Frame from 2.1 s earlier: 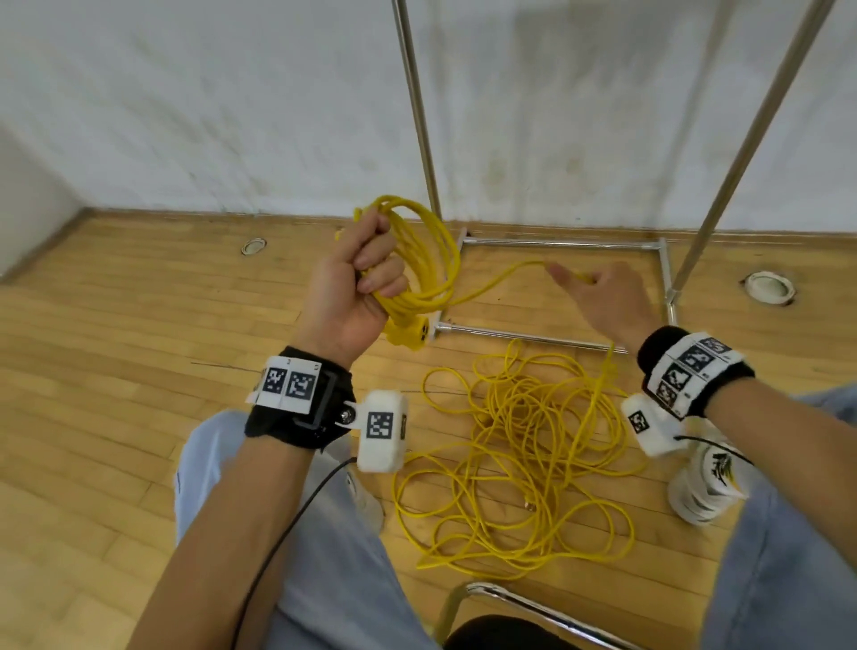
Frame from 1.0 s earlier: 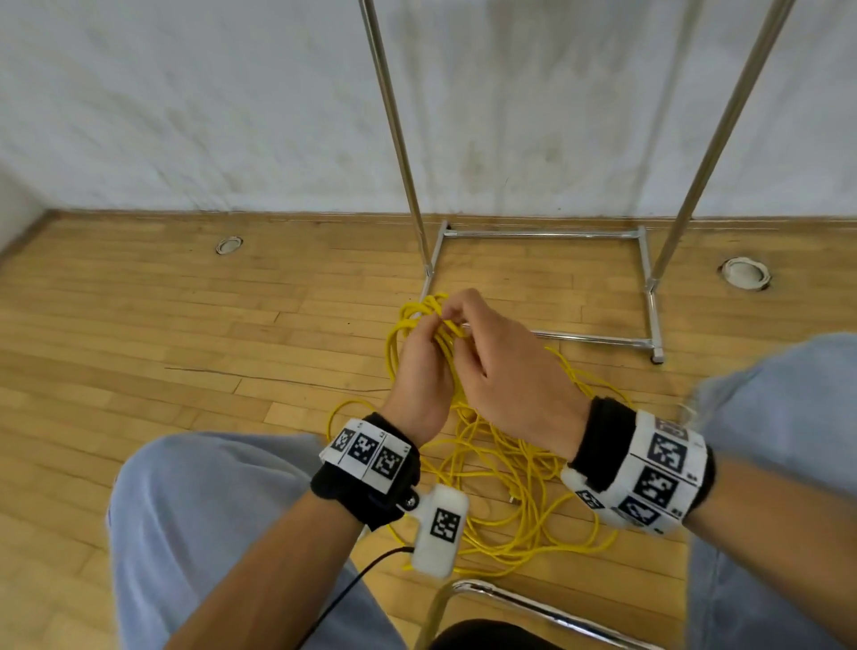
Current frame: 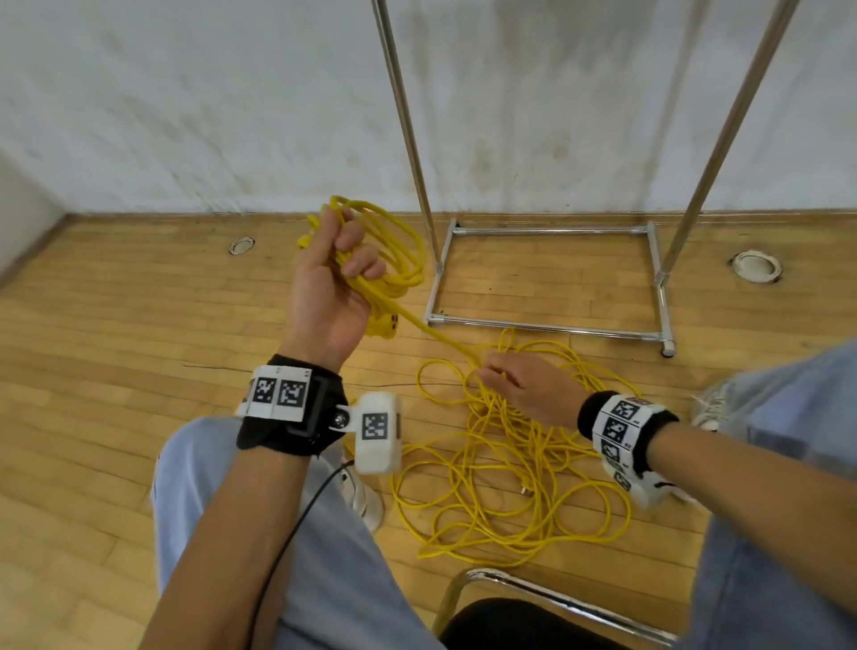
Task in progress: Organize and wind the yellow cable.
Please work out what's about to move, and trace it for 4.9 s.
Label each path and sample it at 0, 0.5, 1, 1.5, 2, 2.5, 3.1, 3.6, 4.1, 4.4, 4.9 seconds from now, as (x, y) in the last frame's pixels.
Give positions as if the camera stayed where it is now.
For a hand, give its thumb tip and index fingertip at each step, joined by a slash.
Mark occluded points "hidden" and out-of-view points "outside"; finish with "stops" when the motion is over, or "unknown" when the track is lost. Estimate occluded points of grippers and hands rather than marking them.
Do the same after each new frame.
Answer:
yellow cable: (391, 268) (381, 300) (438, 331) (409, 318) (400, 306) (419, 288) (429, 307) (426, 294) (456, 368) (456, 337) (436, 338)
left hand: (333, 212)/(352, 214) (360, 234)/(374, 241) (425, 255)/(440, 265) (393, 246)/(404, 257) (367, 233)/(386, 236) (381, 239)/(397, 245) (408, 251)/(419, 260) (385, 250)/(398, 263) (481, 311)/(474, 334) (441, 287)/(483, 322) (410, 276)/(419, 292)
right hand: (478, 370)/(500, 388) (479, 415)/(488, 411) (471, 359)/(502, 361) (464, 358)/(497, 398) (495, 393)/(537, 428) (472, 421)/(483, 418) (478, 395)/(515, 426) (509, 394)/(557, 416) (515, 302)/(515, 310) (478, 309)/(445, 307) (458, 340)/(469, 354)

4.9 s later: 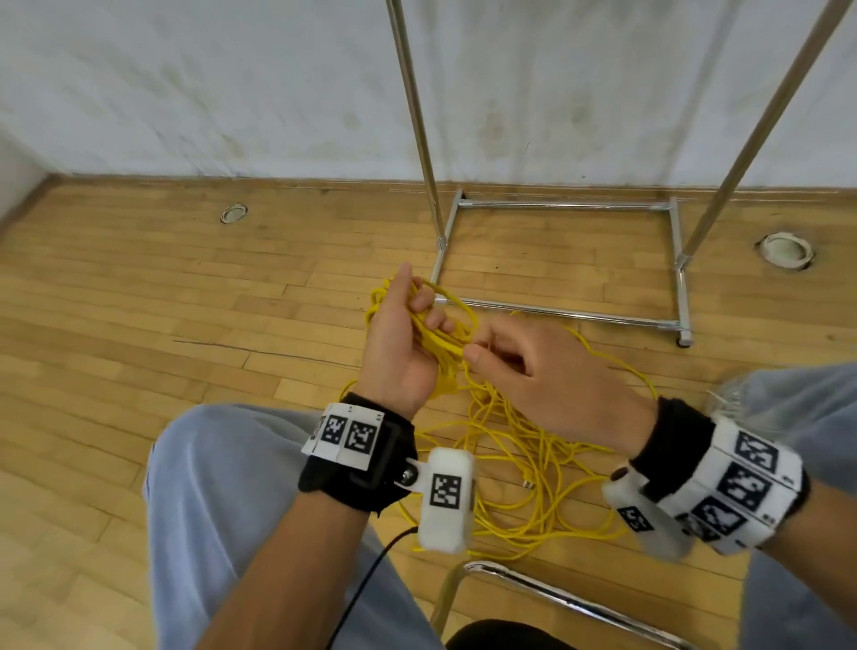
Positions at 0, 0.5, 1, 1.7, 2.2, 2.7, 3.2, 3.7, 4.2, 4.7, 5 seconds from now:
yellow cable: (439, 343) (425, 327) (480, 426) (478, 405) (448, 369) (376, 294) (443, 349) (403, 355) (428, 320) (423, 339) (437, 391)
left hand: (410, 267)/(420, 287) (366, 268)/(365, 310) (514, 376)/(476, 405) (472, 324)/(508, 362) (423, 298)/(425, 314) (300, 239)/(317, 264) (419, 289)/(422, 308) (361, 294)/(355, 323) (375, 265)/(376, 306) (385, 283)/(364, 330) (458, 343)/(423, 371)
right hand: (465, 350)/(477, 365) (513, 410)/(568, 428) (520, 320)/(523, 332) (484, 381)/(482, 360) (478, 404)/(484, 437) (528, 354)/(567, 402) (524, 277)/(530, 300) (494, 529)/(500, 485) (436, 421)/(475, 452) (512, 352)/(556, 368) (498, 314)/(532, 326)

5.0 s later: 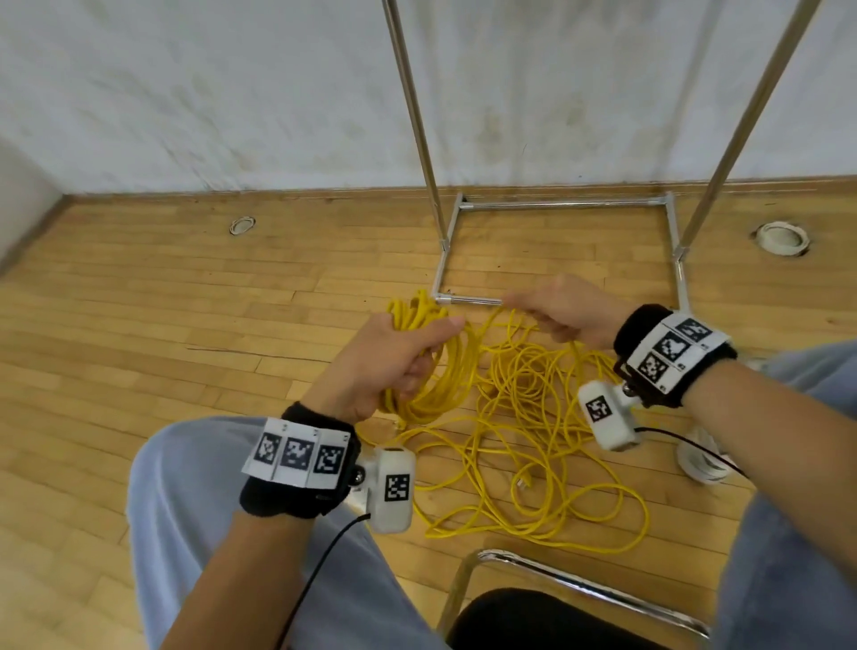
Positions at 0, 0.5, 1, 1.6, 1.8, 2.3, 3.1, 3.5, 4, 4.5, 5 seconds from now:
yellow cable: (445, 369) (466, 369) (463, 352) (380, 274) (382, 280) (436, 347) (477, 377) (454, 319) (440, 316) (439, 328) (474, 384)
left hand: (463, 319)/(432, 346) (447, 303)/(484, 344) (440, 297)/(485, 333) (306, 224)/(322, 249) (317, 228)/(329, 255) (444, 295)/(416, 316) (489, 308)/(473, 350) (436, 288)/(502, 318) (395, 258)/(398, 283) (406, 270)/(396, 300) (498, 342)/(467, 361)
right hand: (500, 298)/(532, 308) (484, 327)/(464, 290) (465, 373)/(464, 350) (524, 398)/(571, 430) (538, 367)/(579, 402) (579, 261)/(584, 274) (516, 227)/(489, 252) (462, 340)/(467, 358) (462, 377)/(484, 410) (505, 358)/(551, 379) (507, 283)/(495, 325)

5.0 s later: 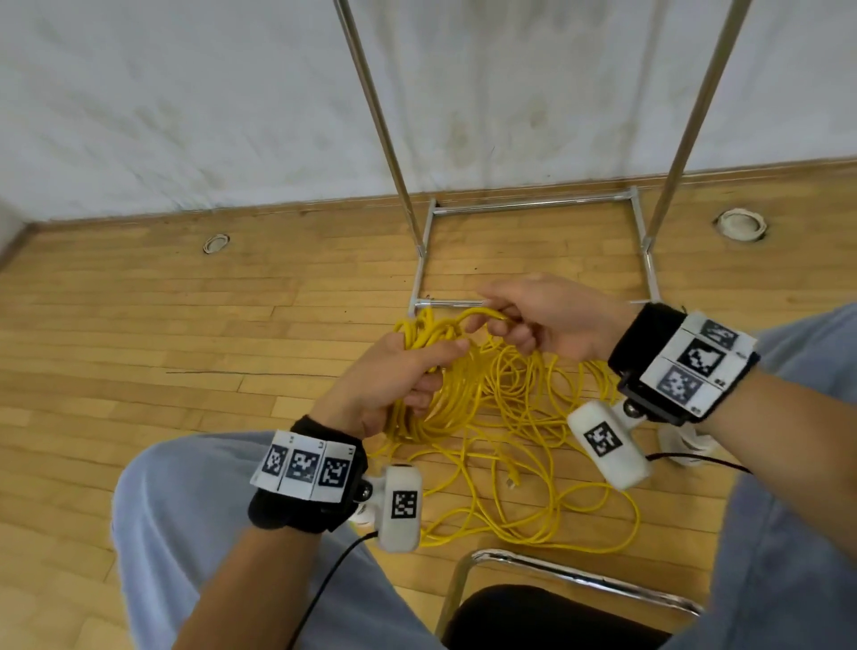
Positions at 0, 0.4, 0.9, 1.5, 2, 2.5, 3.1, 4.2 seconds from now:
yellow cable: (449, 386) (470, 402) (455, 353) (424, 337) (424, 298) (441, 362) (499, 395) (445, 387)
left hand: (468, 343)/(438, 364) (471, 317)/(495, 366) (436, 303)/(473, 346) (384, 273)/(380, 300) (384, 264)/(370, 279) (443, 333)/(418, 348) (491, 313)/(505, 357) (419, 294)/(458, 334)
right hand: (474, 285)/(467, 327) (452, 309)/(470, 322) (437, 352)/(454, 343) (443, 385)/(453, 428) (449, 365)/(508, 382) (479, 316)/(514, 340) (476, 292)/(495, 336) (441, 317)/(419, 350)

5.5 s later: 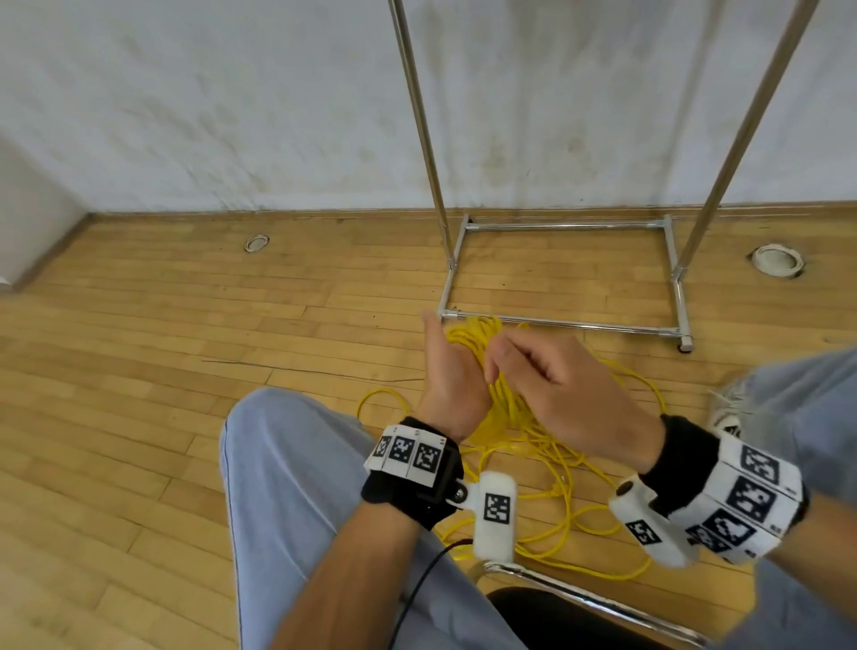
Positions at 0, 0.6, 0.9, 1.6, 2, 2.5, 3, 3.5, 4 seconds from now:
yellow cable: (495, 386) (421, 338) (464, 384) (516, 393) (483, 361) (450, 357) (418, 332) (479, 384) (504, 395)
left hand: (434, 304)/(509, 338) (380, 284)/(382, 305) (469, 339)/(446, 353) (494, 323)/(512, 361) (460, 323)/(525, 350) (439, 303)/(447, 325) (362, 287)/(373, 301) (473, 338)/(462, 353) (493, 334)/(507, 359)
right hand: (496, 342)/(497, 382) (522, 396)/(566, 419) (514, 350)/(565, 364) (505, 309)/(495, 328) (475, 367)/(483, 346) (470, 375)/(472, 383) (527, 366)/(559, 403) (558, 291)/(561, 311) (501, 326)/(501, 321)

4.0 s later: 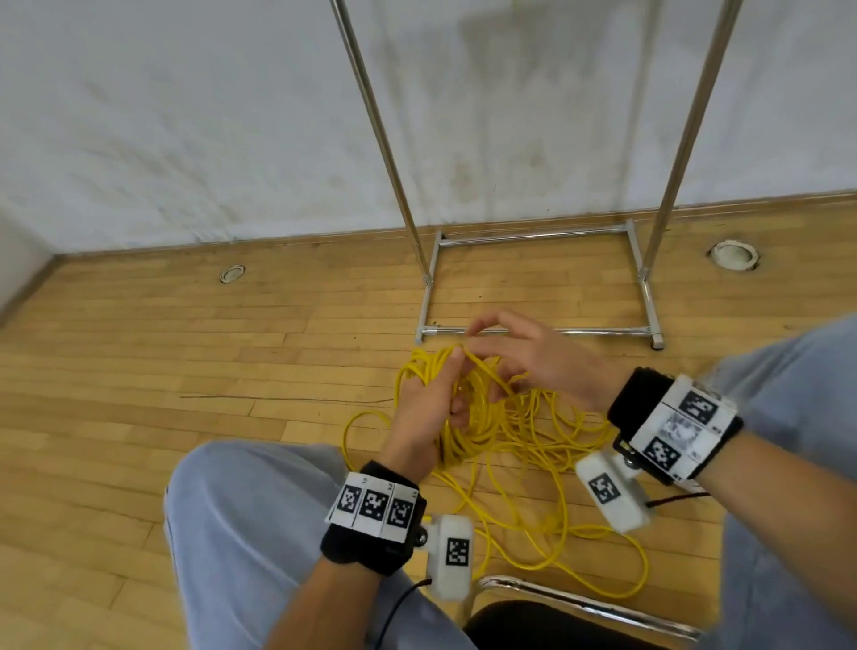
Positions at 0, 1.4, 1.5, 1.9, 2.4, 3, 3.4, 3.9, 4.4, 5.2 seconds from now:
yellow cable: (475, 409) (441, 375) (430, 375) (385, 349) (425, 369) (476, 394) (457, 422) (426, 372) (392, 364) (468, 419)
left hand: (461, 350)/(477, 373) (398, 334)/(451, 360) (393, 325)/(433, 349) (318, 313)/(334, 330) (375, 311)/(400, 340) (459, 333)/(479, 384) (424, 335)/(489, 380) (400, 323)/(434, 353) (330, 320)/(341, 342) (468, 377)/(454, 391)
right hand: (466, 342)/(468, 337) (441, 406)/(460, 403) (438, 408)/(452, 407) (497, 415)/(533, 446) (516, 292)/(527, 317) (476, 309)/(470, 343) (436, 359)/(448, 365) (437, 395)/(442, 426) (475, 422)/(513, 455) (510, 308)/(514, 333)

